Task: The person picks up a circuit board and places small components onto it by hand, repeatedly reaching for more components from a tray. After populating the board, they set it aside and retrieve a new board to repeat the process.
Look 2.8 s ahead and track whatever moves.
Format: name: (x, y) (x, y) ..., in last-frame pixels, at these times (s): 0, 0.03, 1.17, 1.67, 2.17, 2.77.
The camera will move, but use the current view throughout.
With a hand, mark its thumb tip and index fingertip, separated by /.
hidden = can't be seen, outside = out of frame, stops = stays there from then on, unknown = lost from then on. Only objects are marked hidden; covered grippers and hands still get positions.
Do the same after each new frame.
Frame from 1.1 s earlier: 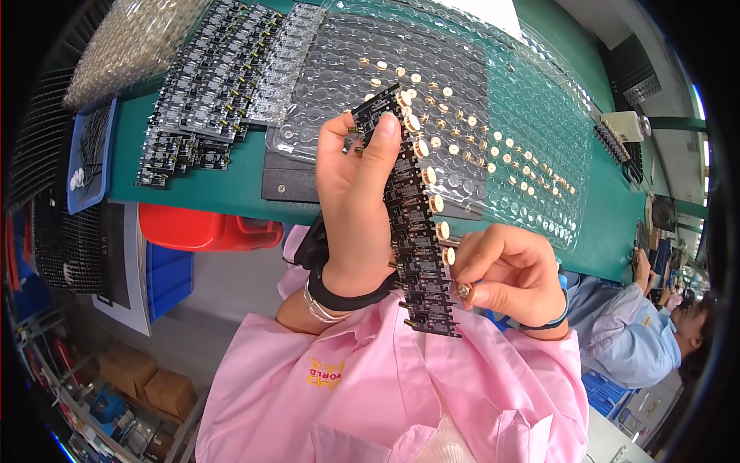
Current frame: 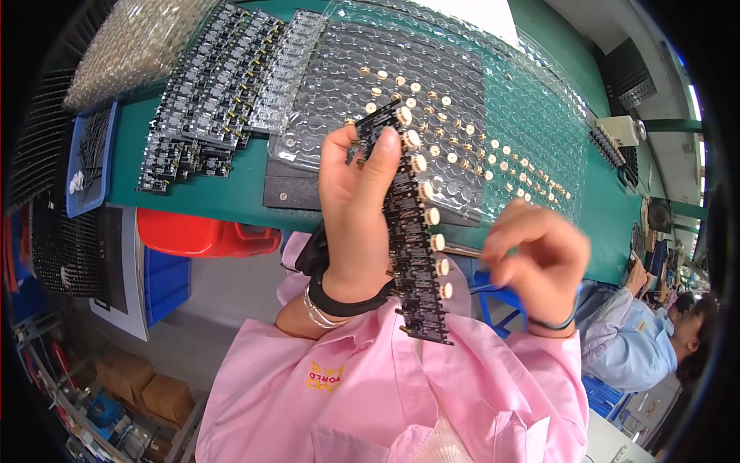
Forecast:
small round white and gold component: hidden hidden (510, 167) (516, 191) (520, 216) (502, 239)
right hand: (485, 258)/(492, 243) (497, 243)/(503, 228) (513, 157)/(504, 155) (526, 211)/(513, 205) (538, 211)/(522, 200) (518, 229)/(496, 228)

